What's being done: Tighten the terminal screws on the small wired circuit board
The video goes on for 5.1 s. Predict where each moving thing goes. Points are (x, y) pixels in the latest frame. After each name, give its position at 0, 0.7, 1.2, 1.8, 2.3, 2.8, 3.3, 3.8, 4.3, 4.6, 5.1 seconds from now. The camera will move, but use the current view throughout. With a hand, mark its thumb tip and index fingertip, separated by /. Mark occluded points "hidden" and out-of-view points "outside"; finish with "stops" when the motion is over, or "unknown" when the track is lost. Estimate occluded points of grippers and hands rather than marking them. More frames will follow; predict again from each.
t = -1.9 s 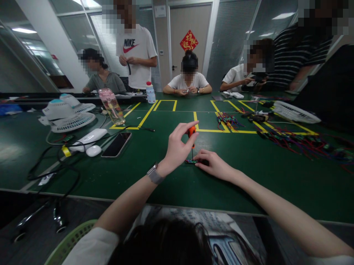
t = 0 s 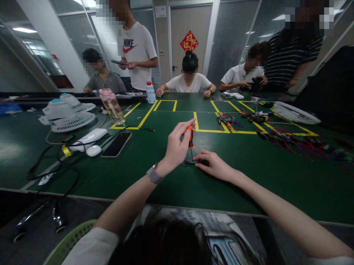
left hand: (190, 129)/(198, 120) (197, 132)/(199, 125) (192, 130)/(197, 119) (192, 131)/(196, 118) (194, 131)/(198, 122) (194, 131)/(200, 125) (190, 129)/(199, 121) (193, 130)/(198, 121) (195, 132)/(198, 124) (190, 129)/(198, 120) (194, 131)/(197, 122)

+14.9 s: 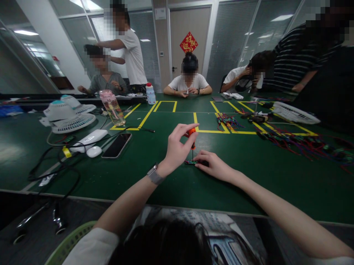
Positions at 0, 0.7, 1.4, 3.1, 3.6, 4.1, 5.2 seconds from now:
left hand: (196, 134)/(200, 126) (194, 132)/(202, 124) (202, 136)/(201, 132) (197, 150)/(207, 142) (199, 136)/(208, 134) (199, 136)/(207, 129) (197, 133)/(202, 128)

